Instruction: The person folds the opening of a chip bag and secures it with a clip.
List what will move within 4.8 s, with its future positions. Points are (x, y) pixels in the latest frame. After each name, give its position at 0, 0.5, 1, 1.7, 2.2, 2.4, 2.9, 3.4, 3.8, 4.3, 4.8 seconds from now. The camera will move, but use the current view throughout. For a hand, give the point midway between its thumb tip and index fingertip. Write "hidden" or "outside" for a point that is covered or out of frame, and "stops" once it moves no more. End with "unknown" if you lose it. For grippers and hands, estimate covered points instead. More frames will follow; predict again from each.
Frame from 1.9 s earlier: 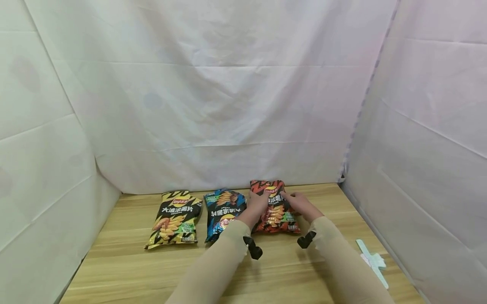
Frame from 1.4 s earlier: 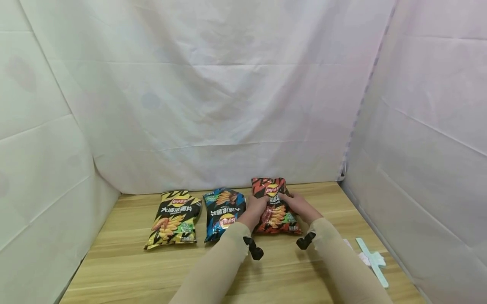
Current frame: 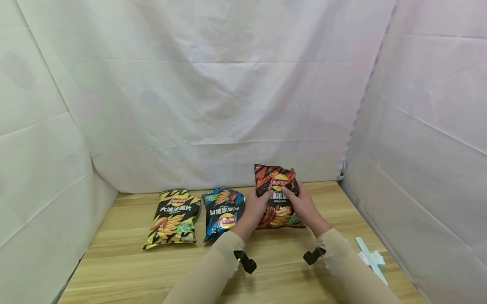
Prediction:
red and black chip bag: (278, 197) (274, 198) (259, 209) (240, 219) (237, 225) (238, 231) (238, 233) (239, 235) (241, 237) stops
left hand: (273, 188) (269, 187) (254, 197) (234, 207) (232, 213) (231, 221) (233, 224) (232, 220) (236, 217) (240, 220) (247, 222)
right hand: (287, 182) (281, 186) (267, 197) (249, 208) (244, 217) (243, 223) (243, 225) (248, 225) (252, 224) stops

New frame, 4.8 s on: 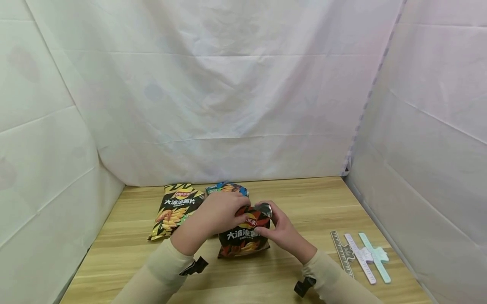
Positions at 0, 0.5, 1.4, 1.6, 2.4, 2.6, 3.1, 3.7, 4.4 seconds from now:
right hand: (255, 218) (255, 219) (260, 220) (264, 218) (268, 220) stops

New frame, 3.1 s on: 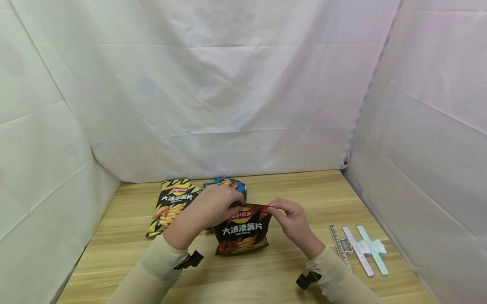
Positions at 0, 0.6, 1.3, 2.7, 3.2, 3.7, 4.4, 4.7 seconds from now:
right hand: (268, 211) (269, 210) (266, 213) (265, 217) (264, 218) (260, 215) (255, 220) (255, 220)

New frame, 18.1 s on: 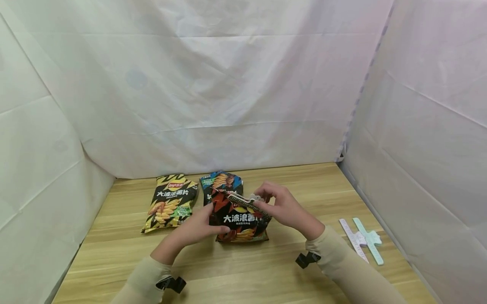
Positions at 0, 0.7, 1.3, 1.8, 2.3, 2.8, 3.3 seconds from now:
red and black chip bag: (240, 219) (241, 219) (244, 220) (249, 218) (256, 214) (272, 201) (285, 191)
translucent gray bag clip: (248, 202) (250, 202) (252, 203) (257, 200) (264, 192) (276, 177) (285, 169)
left hand: (228, 216) (235, 228) (236, 233) (241, 235) (249, 231) (264, 217) (280, 199)
right hand: (253, 203) (254, 204) (256, 200) (260, 195) (267, 187) (280, 172) (288, 162)

